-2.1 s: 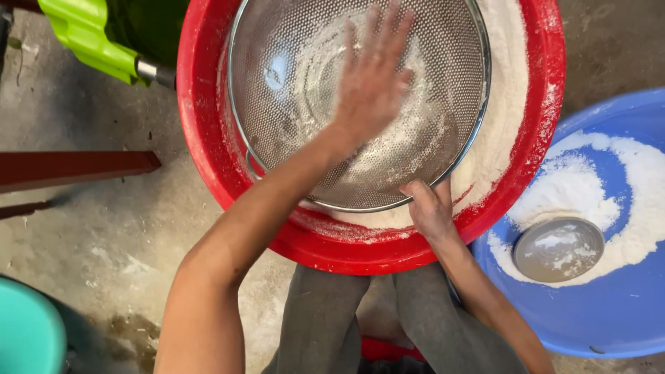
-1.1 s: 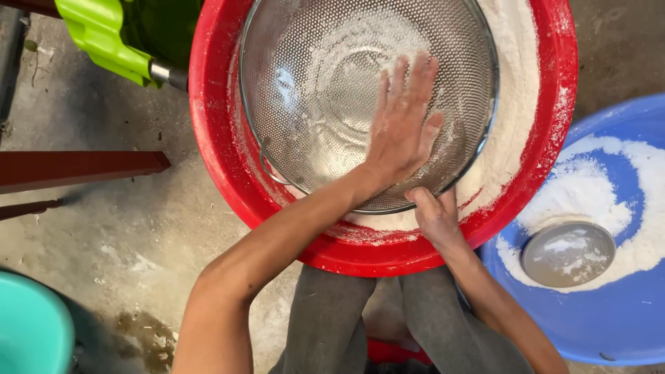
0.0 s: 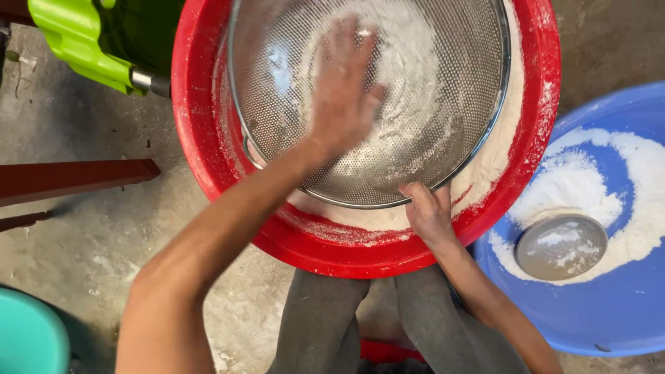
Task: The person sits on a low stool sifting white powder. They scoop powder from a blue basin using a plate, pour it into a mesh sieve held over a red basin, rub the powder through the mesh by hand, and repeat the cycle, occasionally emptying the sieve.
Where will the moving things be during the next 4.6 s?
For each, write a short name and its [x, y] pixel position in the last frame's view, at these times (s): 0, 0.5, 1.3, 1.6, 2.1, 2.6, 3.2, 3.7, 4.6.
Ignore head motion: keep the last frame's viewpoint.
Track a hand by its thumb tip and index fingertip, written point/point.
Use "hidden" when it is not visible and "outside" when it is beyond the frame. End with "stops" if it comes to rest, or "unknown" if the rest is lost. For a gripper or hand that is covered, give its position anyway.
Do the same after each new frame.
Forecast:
metal mesh sieve: [369, 73] [371, 69] [359, 76] [370, 72] [422, 73] [353, 87] [332, 72] [383, 56] [378, 79]
small round grey plate: [561, 247] [561, 247] [561, 247] [561, 247] [561, 247] [536, 249] [632, 298] [348, 199] hidden
blue plastic basin: [609, 223] [609, 223] [609, 223] [609, 223] [609, 223] [609, 223] [609, 223] [609, 223] [650, 190]
left hand: [384, 79]/[371, 24] [381, 65]/[378, 15] [397, 70]/[389, 33] [413, 56]/[420, 6] [296, 97]/[256, 58] [286, 152]/[268, 109] [261, 152]/[242, 106] [302, 153]/[295, 104] [311, 158]/[280, 112]
right hand: [408, 186]/[407, 167] [411, 184]/[415, 164] [406, 189]/[401, 180] [413, 186]/[417, 162] [476, 166]/[487, 134] [551, 252]/[588, 260] [653, 324]/outside [380, 182]/[388, 162] outside

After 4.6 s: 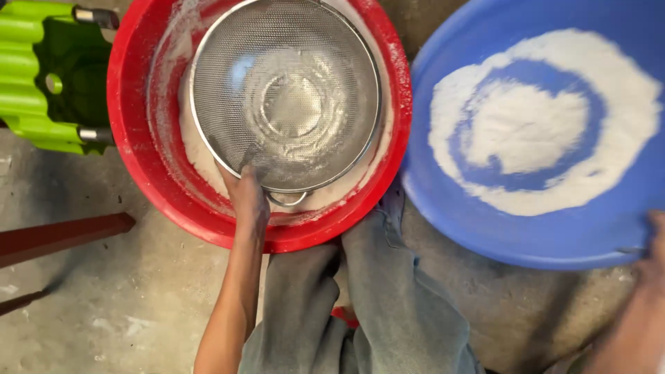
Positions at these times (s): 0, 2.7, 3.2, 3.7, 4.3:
metal mesh sieve: [286, 96] [251, 111] [227, 109] [249, 101] [219, 86]
blue plastic basin: [545, 119] hidden hidden [566, 168] [514, 130]
left hand: [256, 171]/[220, 144] [236, 184]/[195, 162] [228, 187]/[192, 177] [225, 177]/[184, 158] [207, 165]/[169, 152]

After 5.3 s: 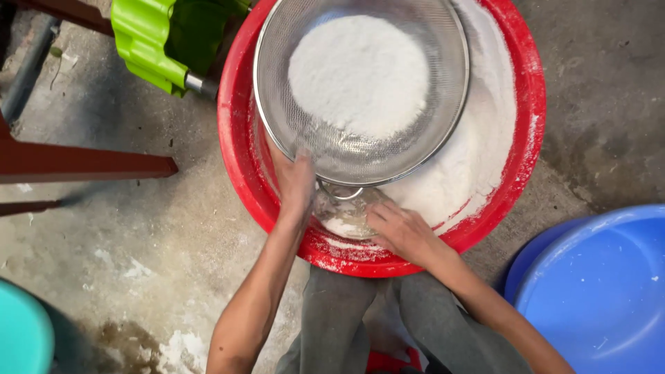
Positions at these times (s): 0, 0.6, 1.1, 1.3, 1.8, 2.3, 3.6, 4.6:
metal mesh sieve: [362, 81] [370, 99] [400, 136] [365, 101] [394, 139] [359, 98] [387, 139] [388, 150]
small round grey plate: [348, 212] [366, 221] stops
left hand: [306, 156]/[271, 124] [319, 170]/[283, 148] [319, 177]/[290, 143] [316, 174]/[273, 147] [321, 180]/[291, 140] [313, 172]/[275, 143] [317, 183]/[289, 150] [314, 191]/[289, 158]
right hand: [374, 244]/[366, 221] [530, 143]/[509, 120] [536, 133]/[497, 109] [535, 137]/[487, 112] [539, 137]/[494, 117] [535, 139]/[485, 115] [535, 142]/[492, 116] [533, 140]/[484, 119]

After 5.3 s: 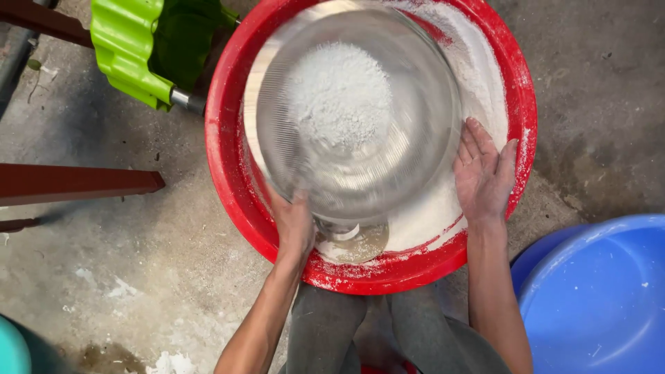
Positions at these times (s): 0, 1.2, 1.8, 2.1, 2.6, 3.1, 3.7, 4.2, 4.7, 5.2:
metal mesh sieve: [355, 112] [373, 151] [340, 116] [371, 164] [335, 109] [354, 128] [344, 130] [349, 128] [345, 130] [351, 125]
left hand: [304, 192]/[266, 170] [305, 200]/[275, 171] [294, 192]/[258, 171] [301, 203]/[270, 173] [288, 182]/[250, 158] [304, 150]/[293, 117] [409, 142]/[413, 105] [418, 147]/[416, 106] [411, 130]/[401, 89] [376, 124]/[378, 87]
right hand: [517, 140]/[468, 121] [519, 143]/[473, 122] [511, 147]/[470, 130] [507, 150]/[470, 133] [510, 153]/[471, 127] [419, 191]/[425, 161] [400, 200]/[404, 168] [401, 200]/[406, 168] [399, 201]/[406, 169] [403, 200]/[412, 165]

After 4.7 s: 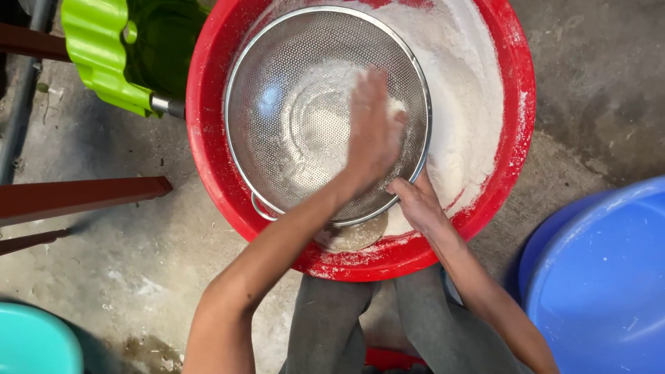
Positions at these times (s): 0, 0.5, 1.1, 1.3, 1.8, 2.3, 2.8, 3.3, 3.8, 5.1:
metal mesh sieve: [327, 116] [331, 111] [333, 111] [333, 110] [331, 109] [338, 108] [328, 112] [331, 111] [342, 100] [350, 102]
left hand: [392, 107]/[373, 64] [355, 106]/[350, 66] [378, 106]/[376, 65] [380, 137]/[394, 111] [395, 103]/[385, 62] [405, 132]/[401, 88] [389, 93]/[365, 56] [373, 88]/[359, 49] [357, 123]/[364, 90] [385, 115]/[365, 73]
right hand: [393, 184]/[399, 149] [395, 183]/[403, 145] [396, 185]/[401, 151] [397, 183]/[404, 149] [392, 187]/[396, 155] [396, 185]/[399, 154] [391, 188]/[393, 162] [394, 188]/[397, 158] [399, 187]/[403, 159] [399, 189]/[406, 158]

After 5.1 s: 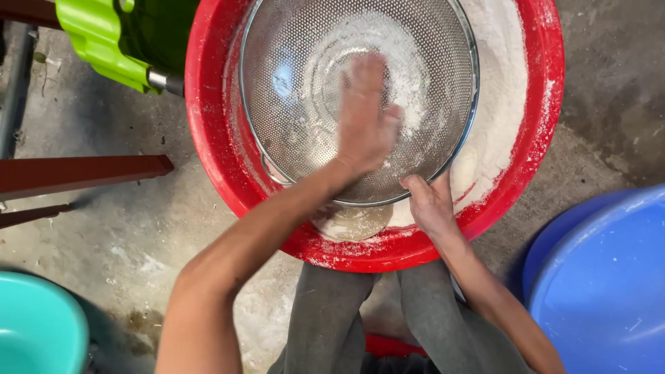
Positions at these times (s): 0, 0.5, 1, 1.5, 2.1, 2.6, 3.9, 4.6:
metal mesh sieve: [359, 83] [355, 86] [354, 76] [351, 76] [363, 66] [374, 63] [383, 62] [372, 63]
left hand: [398, 99]/[377, 51] [392, 82]/[394, 41] [378, 86]/[365, 40] [360, 61]/[345, 17] [356, 106]/[358, 68] [398, 84]/[400, 38] [358, 96]/[372, 65] [366, 73]/[375, 36]
right hand: [408, 179]/[417, 146] [408, 179]/[416, 145] [407, 177]/[411, 152] [404, 178]/[408, 156] [409, 175]/[414, 150] [413, 175]/[423, 147] [418, 177]/[428, 150] [412, 177]/[422, 152]

